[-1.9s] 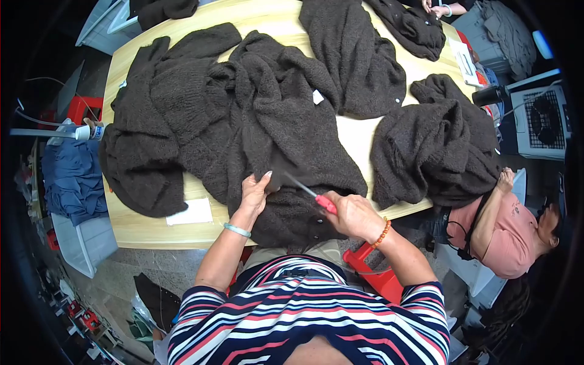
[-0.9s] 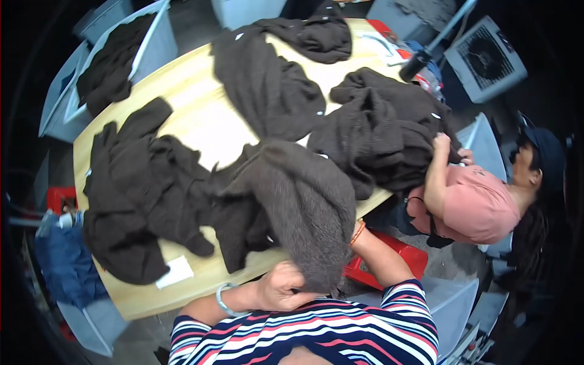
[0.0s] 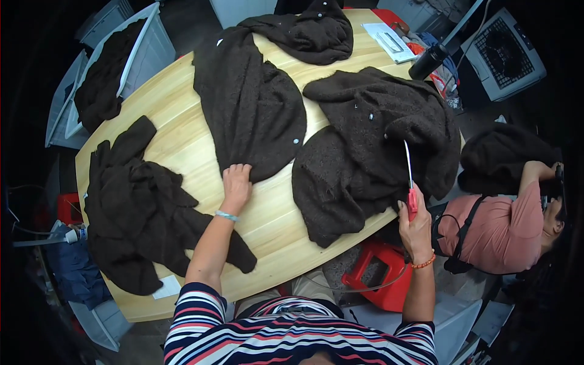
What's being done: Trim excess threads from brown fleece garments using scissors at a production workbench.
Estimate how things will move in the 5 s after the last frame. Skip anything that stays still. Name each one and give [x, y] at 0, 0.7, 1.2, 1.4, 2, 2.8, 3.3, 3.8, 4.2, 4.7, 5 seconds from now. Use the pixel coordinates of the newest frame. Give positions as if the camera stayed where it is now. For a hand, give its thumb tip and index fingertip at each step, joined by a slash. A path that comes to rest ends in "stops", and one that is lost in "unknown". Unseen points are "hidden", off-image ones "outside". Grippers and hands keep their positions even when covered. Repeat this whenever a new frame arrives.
red-handled tool with long metal tip: [412, 194] [315, 252] [298, 221] [274, 213] [263, 216] [277, 284] [258, 285] [246, 260] [248, 258] [235, 245] [254, 250]
brown fleece cardigan: [246, 105] [235, 139] [238, 143] [242, 139] [235, 134] [233, 170] [244, 165] [243, 161] [244, 166] [244, 160] [241, 164]
left hand: [249, 182]/[250, 167] [263, 207]/[262, 198] [274, 222]/[276, 217] [275, 230]/[277, 225] [236, 223]/[237, 213] [208, 210]/[216, 219] [229, 224]/[231, 220] [218, 227]/[219, 221] [209, 222]/[213, 220] [215, 211]/[217, 210] [225, 224]/[228, 226]
right hand: [404, 202]/[415, 179] [317, 262]/[317, 243] [301, 231]/[300, 217] [282, 224]/[273, 207] [269, 229]/[264, 212] [279, 295]/[269, 276] [265, 292]/[255, 278] [249, 268]/[255, 259] [250, 267]/[249, 254] [238, 253]/[244, 244] [253, 259]/[255, 246]

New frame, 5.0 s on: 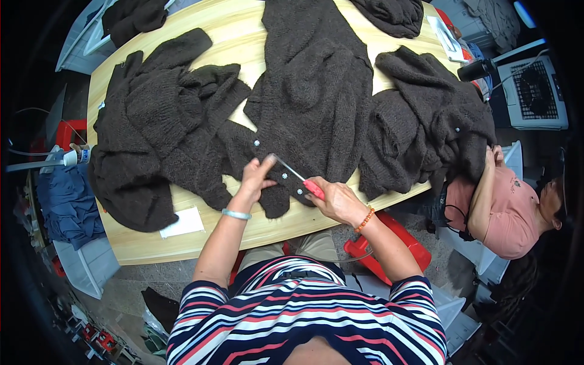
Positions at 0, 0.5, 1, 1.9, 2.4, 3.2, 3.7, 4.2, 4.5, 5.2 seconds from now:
red-handled tool with long metal tip: [311, 186] [328, 209] [340, 211] [352, 183] [397, 164] [257, 92] [403, 93] [400, 153] [373, 187] [346, 184]
brown fleece cardigan: [312, 96] [312, 105] [312, 98] [312, 88] [326, 81] [297, 124] [320, 126] [325, 130] [322, 129] [313, 131]
left hand: [272, 156]/[272, 160] [282, 170]/[282, 173] [302, 171]/[300, 170] [301, 174]/[300, 165] [334, 103]/[342, 102] [316, 236]/[318, 211] [296, 247]/[306, 232] [348, 137]/[333, 110] [318, 150]/[314, 139] [309, 157]/[306, 148]
right hand: [310, 196]/[311, 183] [331, 218]/[333, 208] [340, 222]/[343, 209] [353, 190]/[352, 178] [390, 170]/[393, 158] [265, 103]/[270, 78] [394, 101]/[399, 90] [394, 158]/[399, 144] [373, 197]/[373, 179] [348, 192]/[348, 180]

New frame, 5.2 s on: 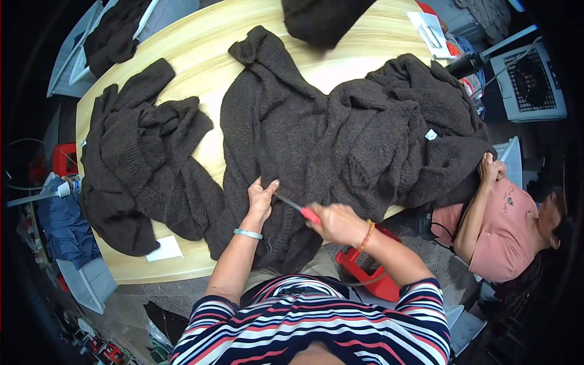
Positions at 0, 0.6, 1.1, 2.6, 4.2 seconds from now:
red-handled tool with long metal tip: [308, 214] [315, 205] [269, 165] [337, 258] [381, 188]
brown fleece cardigan: [278, 155] [272, 178] [272, 178] [272, 178] [263, 114]
left hand: [277, 182]/[274, 172] [269, 159]/[255, 135] [268, 180]/[261, 157] [266, 235]/[274, 205] [206, 202]/[205, 198]
right hand: [310, 222]/[312, 208] [314, 216]/[313, 198] [270, 171]/[278, 167] [336, 265]/[338, 253] [373, 195]/[378, 172]

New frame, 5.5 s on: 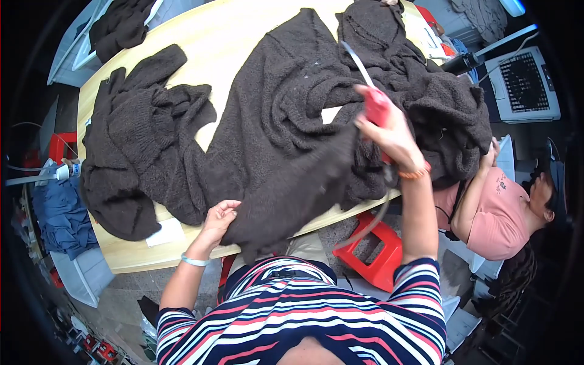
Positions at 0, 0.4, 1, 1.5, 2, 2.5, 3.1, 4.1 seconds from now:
red-handled tool with long metal tip: [375, 103] [342, 148] [328, 193] [306, 166] [304, 165] [305, 190] [286, 211] [311, 188]
brown fleece cardigan: [283, 146] [280, 140] [277, 141] [277, 141] [277, 141] [277, 141] [269, 144] [281, 127]
left hand: [237, 212]/[241, 203] [284, 214]/[276, 189] [257, 192]/[254, 169] [282, 178]/[278, 154] [282, 180]/[279, 156] [275, 187]/[272, 161] [237, 179]/[233, 162] [260, 145]/[256, 137]
right hand: [359, 121]/[358, 91] [333, 156]/[337, 137] [324, 203]/[326, 179] [304, 174]/[310, 159] [300, 175]/[307, 164] [301, 203]/[303, 187] [287, 221]/[285, 206] [312, 196]/[313, 183]

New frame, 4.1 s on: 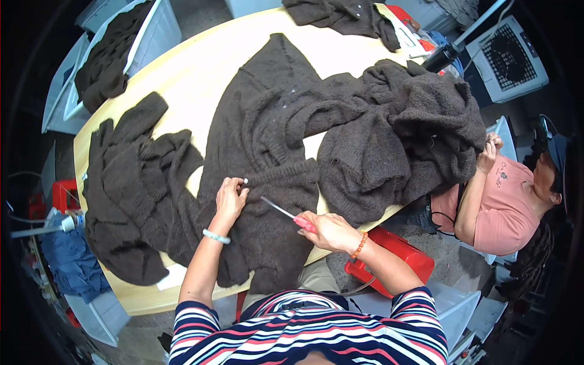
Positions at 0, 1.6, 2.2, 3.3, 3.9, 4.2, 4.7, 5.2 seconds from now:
red-handled tool with long metal tip: [302, 223] [310, 133] [309, 170] [322, 151] [331, 192] [332, 199] [323, 217] [301, 220]
brown fleece cardigan: [265, 164] [269, 147] [269, 147] [261, 156] [259, 171] [257, 176] [259, 187] [395, 233]
left hand: [248, 185]/[242, 178] [314, 166]/[315, 143] [314, 166]/[317, 142] [280, 121]/[282, 119] [281, 166]/[283, 154] [278, 185]/[277, 175] [284, 211]/[281, 200] [353, 363]/[375, 283]
right hand: [303, 231]/[303, 217] [311, 141]/[318, 139] [310, 184]/[314, 174] [321, 164]/[324, 158] [333, 203]/[336, 197] [328, 207]/[331, 193] [315, 223]/[317, 211] [401, 253]/[448, 250]

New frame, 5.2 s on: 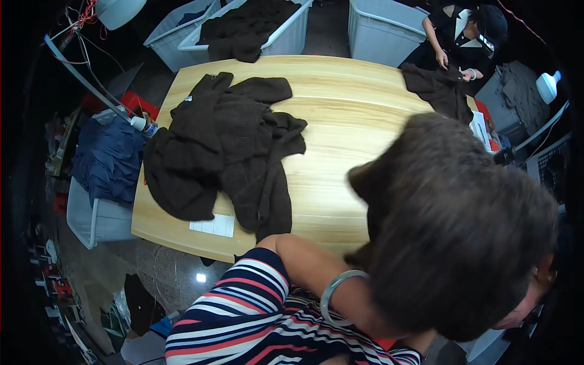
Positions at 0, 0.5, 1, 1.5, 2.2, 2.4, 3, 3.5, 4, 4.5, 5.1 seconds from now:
red-handled tool with long metal tip: [373, 221] [363, 204] [221, 188] [214, 197] [214, 179] stops
brown fleece cardigan: [452, 224] [310, 206] [310, 206] [310, 206] [310, 206] [310, 206] [320, 208] [327, 215] [327, 210] [319, 218] [317, 218]
left hand: [448, 249]/[459, 205] [303, 245]/[299, 223] [218, 242]/[218, 228] [207, 228]/[204, 221] [209, 203]/[204, 186] [209, 203]/[205, 188] [274, 202]/[279, 195] [286, 175]/[279, 176] [218, 171]/[233, 165] [267, 217]/[266, 210] [270, 229]/[272, 222]
right hand: [443, 255]/[472, 267] [351, 208]/[352, 196] [269, 206]/[271, 188] [327, 230]/[332, 214] [334, 236]/[345, 218] [319, 246]/[329, 230] [324, 259]/[327, 255] [378, 267]/[384, 249] [426, 239]/[427, 227] [360, 216]/[360, 205] [285, 228]/[282, 227]

